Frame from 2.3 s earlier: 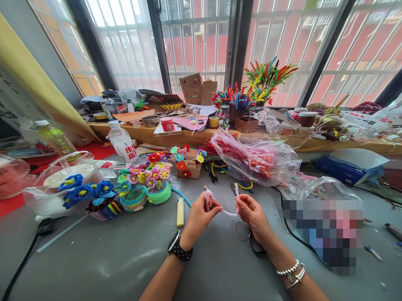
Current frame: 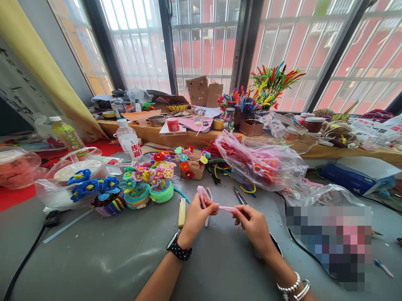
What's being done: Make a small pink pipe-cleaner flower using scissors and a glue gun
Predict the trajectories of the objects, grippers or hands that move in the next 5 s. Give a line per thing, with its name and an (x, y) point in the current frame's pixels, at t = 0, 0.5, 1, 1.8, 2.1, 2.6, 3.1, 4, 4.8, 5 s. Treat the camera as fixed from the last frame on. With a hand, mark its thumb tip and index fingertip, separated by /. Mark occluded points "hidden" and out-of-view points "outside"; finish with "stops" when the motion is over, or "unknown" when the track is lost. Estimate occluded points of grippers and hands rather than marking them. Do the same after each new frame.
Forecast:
long pink pipe cleaner: (210, 203) (223, 211) (226, 211) (227, 214) (229, 218) (228, 225) (208, 200) (214, 201) (223, 215) (222, 215)
short pink pipe cleaner piece: (210, 196) (210, 196) (210, 196) (210, 196) (210, 196) (210, 196) (213, 199) (230, 202) (231, 210) (231, 210)
left hand: (208, 206)/(196, 204) (212, 207)/(212, 219) (221, 226)/(217, 218) (220, 220)/(220, 226) (222, 223)/(225, 233) (220, 225)/(224, 241) (201, 205)/(199, 200) (203, 197)/(209, 211) (214, 213)/(219, 228) (214, 213)/(219, 228)
right hand: (219, 212)/(217, 216) (221, 216)/(221, 216) (221, 214)/(221, 213) (223, 213)/(218, 209) (220, 215)/(213, 211) (219, 218)/(208, 214) (219, 214)/(218, 199) (227, 211)/(223, 215) (222, 218)/(218, 218) (223, 217)/(219, 220)

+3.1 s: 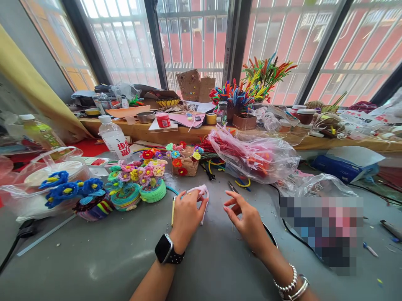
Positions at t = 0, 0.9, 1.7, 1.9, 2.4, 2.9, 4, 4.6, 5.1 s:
long pink pipe cleaner: (202, 196) (208, 196) (217, 210) (217, 210) (221, 217) (221, 220) (218, 205) (215, 204) (221, 210)
short pink pipe cleaner piece: (206, 194) (223, 197) (224, 205) (224, 205) (227, 209) (224, 209) (221, 203) (215, 202) hidden
left hand: (195, 201)/(193, 196) (196, 193)/(203, 207) (208, 209)/(213, 224) (207, 208)/(214, 223) (213, 219)/(216, 234) (215, 221)/(218, 235) (210, 205)/(206, 224) (208, 207)/(208, 221) (211, 214)/(208, 225)
right hand: (214, 209)/(212, 193) (222, 205)/(218, 210) (216, 213)/(212, 213) (217, 212)/(213, 215) (216, 213)/(215, 208) (217, 217)/(206, 205) (215, 211)/(212, 197) (214, 217)/(206, 210) (214, 217)/(206, 207)

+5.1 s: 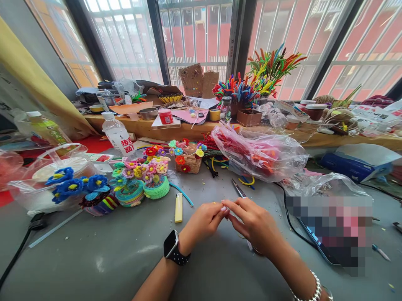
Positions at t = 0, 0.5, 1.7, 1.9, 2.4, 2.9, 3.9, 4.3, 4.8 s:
long pink pipe cleaner: (224, 209) (224, 209) (229, 212) (229, 210) (220, 203) (226, 211) (222, 224) (223, 213) hidden
left hand: (214, 213)/(212, 224) (213, 213)/(209, 222) (216, 215)/(214, 223) (218, 217)/(214, 219) (207, 206)/(209, 215) (213, 211)/(215, 225) (215, 221)/(205, 236) (214, 215)/(213, 217) (212, 215)/(220, 209)
right hand: (218, 216)/(209, 206) (218, 214)/(211, 213) (217, 205)/(220, 218) (217, 203)/(220, 216) (219, 217)/(219, 222) (218, 212)/(217, 225) (211, 232)/(212, 237) (214, 220)/(215, 226) (215, 214)/(217, 221)

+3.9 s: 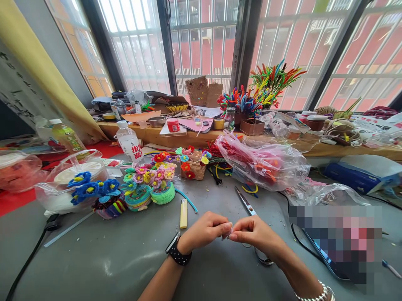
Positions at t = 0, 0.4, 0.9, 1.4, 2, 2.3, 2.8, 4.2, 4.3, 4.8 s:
long pink pipe cleaner: (227, 232) (227, 221) hidden hidden hidden (234, 219) (232, 226) (229, 200) (224, 206) (215, 207)
left hand: (220, 228)/(210, 243) (219, 222)/(217, 225) (216, 222)/(224, 216) (219, 222)/(227, 216) (217, 221)/(223, 214) (211, 222)/(220, 221) (215, 227)/(216, 232) (212, 215)/(217, 202) (219, 224)/(224, 208) (213, 210)/(212, 219)
right hand: (216, 239)/(217, 244) (219, 227)/(219, 234) (220, 222)/(221, 229) (221, 222)/(227, 230) (220, 218)/(224, 228) (220, 224)/(219, 230) (219, 231)/(219, 239) (226, 212)/(221, 223) (224, 215)/(220, 230) (216, 221)/(208, 232)

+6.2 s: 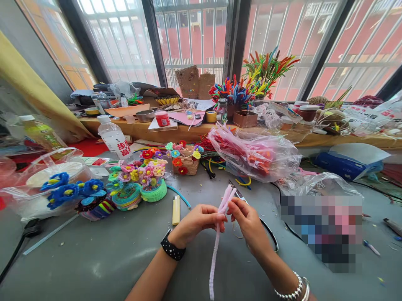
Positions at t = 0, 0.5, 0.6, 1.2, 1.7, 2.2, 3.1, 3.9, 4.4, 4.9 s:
long pink pipe cleaner: (224, 207) (224, 210) (225, 211) (232, 210) (227, 210) (229, 211) (217, 206) (218, 204) (213, 201) (222, 209)
left hand: (210, 217)/(212, 224) (212, 220)/(211, 234) (213, 222)/(211, 238) (218, 226)/(213, 237) (218, 219)/(217, 227) (214, 210)/(219, 228) (207, 205)/(210, 205) (203, 201)/(203, 206) (200, 196)/(200, 202) (214, 212)/(211, 226)
right hand: (216, 204)/(210, 205) (213, 206)/(214, 214) (212, 206)/(210, 213) (217, 204)/(224, 218) (217, 205)/(219, 214) (221, 200)/(219, 208) (214, 208)/(212, 209) (214, 205)/(210, 208) (212, 207)/(204, 206) (212, 206)/(209, 207)

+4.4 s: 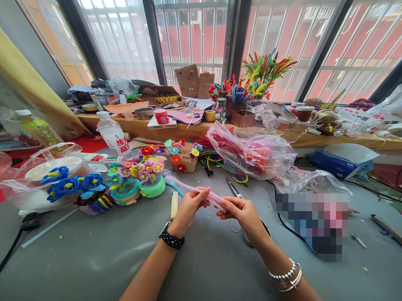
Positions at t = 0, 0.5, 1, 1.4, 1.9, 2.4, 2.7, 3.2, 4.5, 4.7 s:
long pink pipe cleaner: (210, 196) (219, 205) (229, 202) (222, 193) (209, 188) (224, 214) (218, 201) (214, 197) (201, 181) (203, 172)
black-handled scissors: (245, 211) (245, 211) (245, 211) (245, 211) (245, 211) (245, 211) (245, 211) (245, 211) (263, 197) (252, 200)
left hand: (198, 192)/(198, 198) (211, 208)/(208, 221) (211, 208)/(211, 224) (192, 188)/(193, 195) (197, 193)/(199, 196) (212, 218)/(207, 227) (210, 208)/(213, 203) (202, 198)/(204, 195) (190, 181)/(191, 177) (191, 173)/(192, 170)
right hand: (210, 203)/(202, 202) (210, 202)/(207, 203) (221, 194)/(217, 199) (223, 195)/(217, 193) (209, 212)/(198, 207) (212, 204)/(214, 210) (217, 196)/(217, 203) (211, 199)/(211, 205) (259, 216)/(243, 214) (252, 223)/(233, 223)

